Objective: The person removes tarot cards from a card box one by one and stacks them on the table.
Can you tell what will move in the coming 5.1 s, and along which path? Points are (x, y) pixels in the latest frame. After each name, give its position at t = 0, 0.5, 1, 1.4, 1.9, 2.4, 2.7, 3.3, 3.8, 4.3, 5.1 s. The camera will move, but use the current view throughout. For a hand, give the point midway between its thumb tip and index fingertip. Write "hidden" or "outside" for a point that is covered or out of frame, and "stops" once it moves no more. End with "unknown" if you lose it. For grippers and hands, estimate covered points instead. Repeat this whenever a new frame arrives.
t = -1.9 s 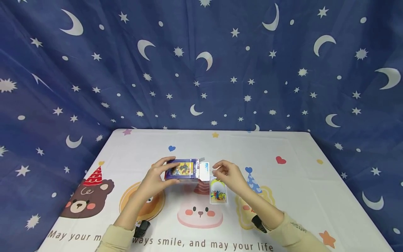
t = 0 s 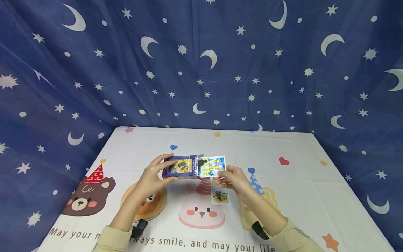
blue tarot card with dark figure: (212, 167) (220, 167) (224, 175) (223, 179) (224, 187) (223, 189) (222, 189) (220, 189) (216, 189) (219, 190) (221, 189)
right hand: (218, 174) (229, 168) (231, 170) (230, 172) (229, 176) (227, 179) (227, 180) (227, 180) (222, 180) (222, 181) (226, 181)

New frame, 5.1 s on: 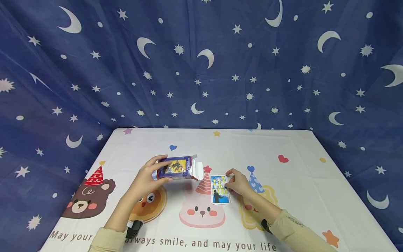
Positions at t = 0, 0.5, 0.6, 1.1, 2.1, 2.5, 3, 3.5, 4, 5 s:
white tarot card with orange throned figure: hidden hidden hidden hidden hidden hidden (202, 171) (202, 170) (203, 169) (213, 167)
right hand: (225, 180) (226, 178) (226, 177) (220, 170) (202, 171) (199, 175) (202, 176) (201, 175) (205, 176) (224, 168)

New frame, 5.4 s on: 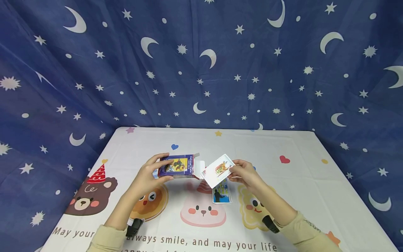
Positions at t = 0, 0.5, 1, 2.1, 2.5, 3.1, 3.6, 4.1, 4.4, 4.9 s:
white tarot card with orange throned figure: (219, 171) (221, 175) (227, 171) (227, 184) (221, 187) (223, 189) stops
right hand: (229, 168) (229, 168) (233, 165) (230, 176) (225, 178) (226, 180) (226, 179) (225, 180) (224, 179) (220, 187)

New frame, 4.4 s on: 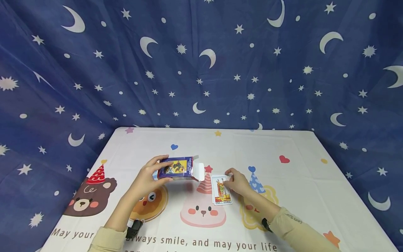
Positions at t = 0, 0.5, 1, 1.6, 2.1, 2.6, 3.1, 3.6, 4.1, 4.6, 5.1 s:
purple tarot card box: (176, 168) (176, 168) (176, 168) (176, 168) (176, 168) (176, 168) (176, 168) (176, 168) (182, 167) (184, 167) (187, 167)
left hand: (172, 171) (172, 172) (173, 172) (173, 171) (172, 172) (173, 172) (172, 172) (173, 171) (178, 170) (180, 170) (184, 171)
right hand: (224, 179) (220, 187) (219, 191) (217, 190) (214, 194) (214, 195) (214, 194) (219, 169) (217, 161) (211, 166) (205, 169)

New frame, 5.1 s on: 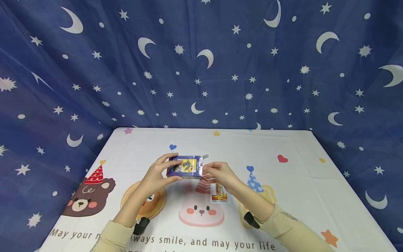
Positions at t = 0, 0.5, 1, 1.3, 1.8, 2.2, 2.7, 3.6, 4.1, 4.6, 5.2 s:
purple tarot card box: (185, 167) (184, 167) (182, 167) (180, 166) (178, 165) (175, 164) (174, 165) (171, 166) (170, 167) stops
white tarot card with red-robed figure: hidden (204, 168) (206, 168) (206, 167) (205, 166) (209, 165) (214, 166) (222, 172) (224, 174) (224, 177) (222, 182)
left hand: (182, 171) (181, 170) (178, 170) (177, 170) (175, 169) (172, 170) (170, 170) (168, 171) stops
right hand: (203, 169) (203, 171) (210, 170) (211, 169) (212, 173) (219, 172) (226, 172) (232, 169) (232, 167) (229, 167) (226, 170)

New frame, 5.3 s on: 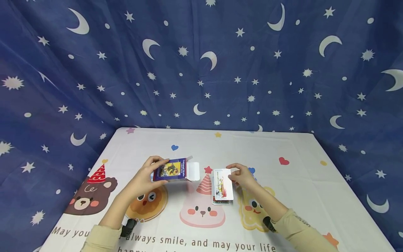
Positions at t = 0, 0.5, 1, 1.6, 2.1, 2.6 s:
purple tarot card box: (170, 170) (172, 176) (172, 180) (171, 182) (171, 182) hidden
left hand: (168, 172) (170, 175) (169, 179) stops

